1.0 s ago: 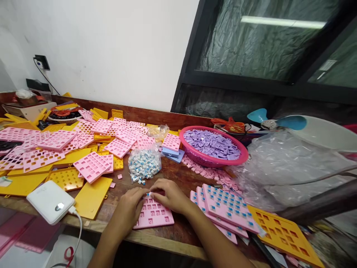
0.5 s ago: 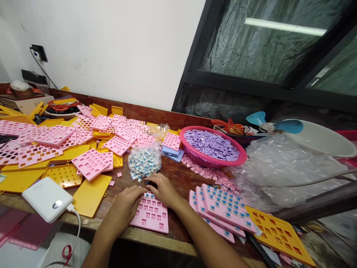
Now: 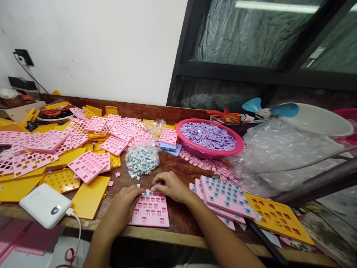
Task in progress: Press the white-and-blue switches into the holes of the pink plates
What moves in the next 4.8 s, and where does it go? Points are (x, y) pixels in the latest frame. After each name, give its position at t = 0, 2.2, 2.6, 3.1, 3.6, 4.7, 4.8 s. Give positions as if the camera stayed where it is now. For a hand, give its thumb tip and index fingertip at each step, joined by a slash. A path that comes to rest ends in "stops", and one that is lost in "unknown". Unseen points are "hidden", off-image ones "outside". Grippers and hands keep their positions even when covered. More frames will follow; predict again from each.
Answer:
pink plate with square holes: (149, 209) (147, 208) (152, 206) (151, 203) (150, 207) (159, 205) (159, 205)
white-and-blue switch: hidden hidden hidden (126, 186) (130, 196) hidden hidden
left hand: (138, 197)/(147, 194) (138, 193)/(139, 187) (134, 187)/(137, 185) (127, 188)/(130, 181) (130, 196)/(136, 192) (147, 197)/(153, 201) (146, 198)/(152, 203)
right hand: (151, 190)/(152, 188) (152, 191)/(155, 190) (155, 190)/(155, 189) (139, 188)/(139, 185) (140, 182)/(135, 182) (163, 190)/(162, 189) (163, 190)/(162, 189)

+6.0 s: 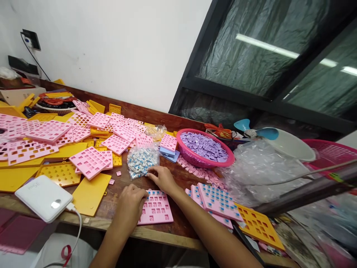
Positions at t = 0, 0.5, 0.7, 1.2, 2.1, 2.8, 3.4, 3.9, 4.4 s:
pink plate with square holes: (153, 207) (155, 209) (153, 207) (154, 208) (153, 207) (154, 208) (157, 207) (156, 198) (156, 197)
white-and-blue switch: hidden (151, 178) (157, 183) (155, 198) hidden hidden hidden hidden hidden
left hand: (143, 197)/(149, 199) (144, 197)/(148, 197) (144, 192)/(149, 192) (148, 179)/(150, 182) (145, 206)/(148, 210) (136, 206)/(142, 207) (139, 205)/(145, 208) (146, 199)/(150, 199) (146, 168)/(143, 159)
right hand: (148, 175)/(147, 174) (153, 179)/(152, 179) (160, 185)/(158, 185) (159, 198)/(155, 199) (154, 201)/(155, 202) (148, 180)/(146, 174) (153, 181)/(152, 182) (162, 189)/(159, 189) (163, 188)/(161, 189)

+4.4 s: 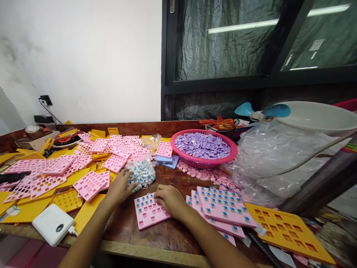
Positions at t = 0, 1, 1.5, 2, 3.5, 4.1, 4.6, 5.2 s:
pink plate with square holes: (152, 209) (149, 211) (149, 211) (149, 211) (150, 214) stops
left hand: (136, 182)/(134, 173) (138, 167)/(135, 166) (139, 163)/(142, 163) (139, 170)/(133, 169) (147, 196)/(152, 194) (144, 195)/(147, 192) (142, 217)/(148, 216) (141, 216)/(145, 218)
right hand: (156, 199)/(154, 200) (152, 199)/(153, 202) (150, 169)/(155, 165) (155, 177)/(156, 168) (156, 201)/(151, 203) (155, 197)/(152, 197) (155, 192)/(156, 195) (158, 189)/(162, 195)

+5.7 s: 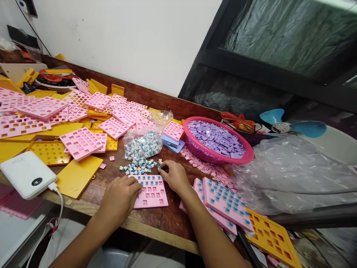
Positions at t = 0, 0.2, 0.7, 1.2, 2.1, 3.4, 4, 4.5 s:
pink plate filled with switches: (227, 204) (227, 204) (224, 189) (219, 181) stops
white-and-blue switch: (160, 168) (162, 168) (159, 182) hidden hidden hidden hidden hidden
left hand: (140, 188)/(142, 190) (140, 187)/(142, 191) (139, 188)/(138, 195) (143, 199)/(142, 197) (154, 196)/(156, 184) (149, 185)/(151, 183) (147, 190)/(150, 190) (146, 188)/(145, 191)
right hand: (161, 169)/(160, 169) (163, 170)/(161, 164) (159, 181)/(160, 182) (162, 183)/(159, 182) (173, 173)/(168, 171) (162, 181)/(158, 179) (150, 195)/(148, 191) (150, 191)/(148, 191)

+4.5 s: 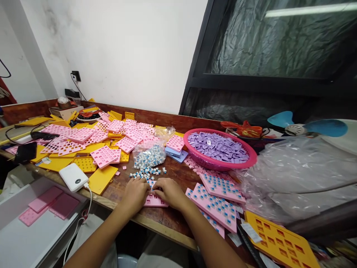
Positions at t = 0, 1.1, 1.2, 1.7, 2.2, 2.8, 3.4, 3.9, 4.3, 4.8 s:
left hand: (150, 189)/(150, 192) (142, 179)/(149, 181) (141, 178)/(149, 181) (146, 178)/(148, 178) (141, 187)/(145, 189) (140, 198)/(146, 196) (140, 198)/(144, 196) (139, 198)/(143, 198) (139, 198)/(144, 198) (142, 197)/(147, 197)
right hand: (153, 192)/(152, 192) (159, 181)/(150, 180) (160, 180)/(154, 180) (166, 177)/(162, 174) (160, 182)/(157, 178) (154, 198)/(155, 193) (157, 193)/(156, 193) (157, 193)/(156, 195) (154, 179)/(149, 178) (159, 186)/(158, 186)

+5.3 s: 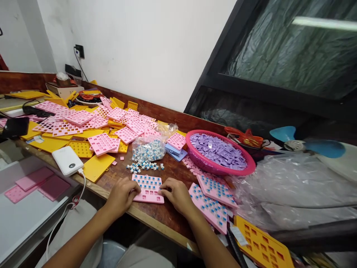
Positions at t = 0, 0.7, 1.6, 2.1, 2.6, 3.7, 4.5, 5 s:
left hand: (134, 190)/(138, 193) (138, 171)/(135, 170) (132, 198)/(135, 200) (132, 195)/(136, 198) (133, 197)/(136, 199) (129, 168)/(131, 167) (146, 199)/(147, 201) (145, 198)/(145, 199)
right hand: (160, 191)/(159, 191) (161, 193)/(160, 197) (159, 170)/(156, 168) (143, 194)/(143, 193) (144, 196)/(146, 196) (153, 181)/(152, 182) (165, 170)/(161, 166) (155, 199)/(153, 200)

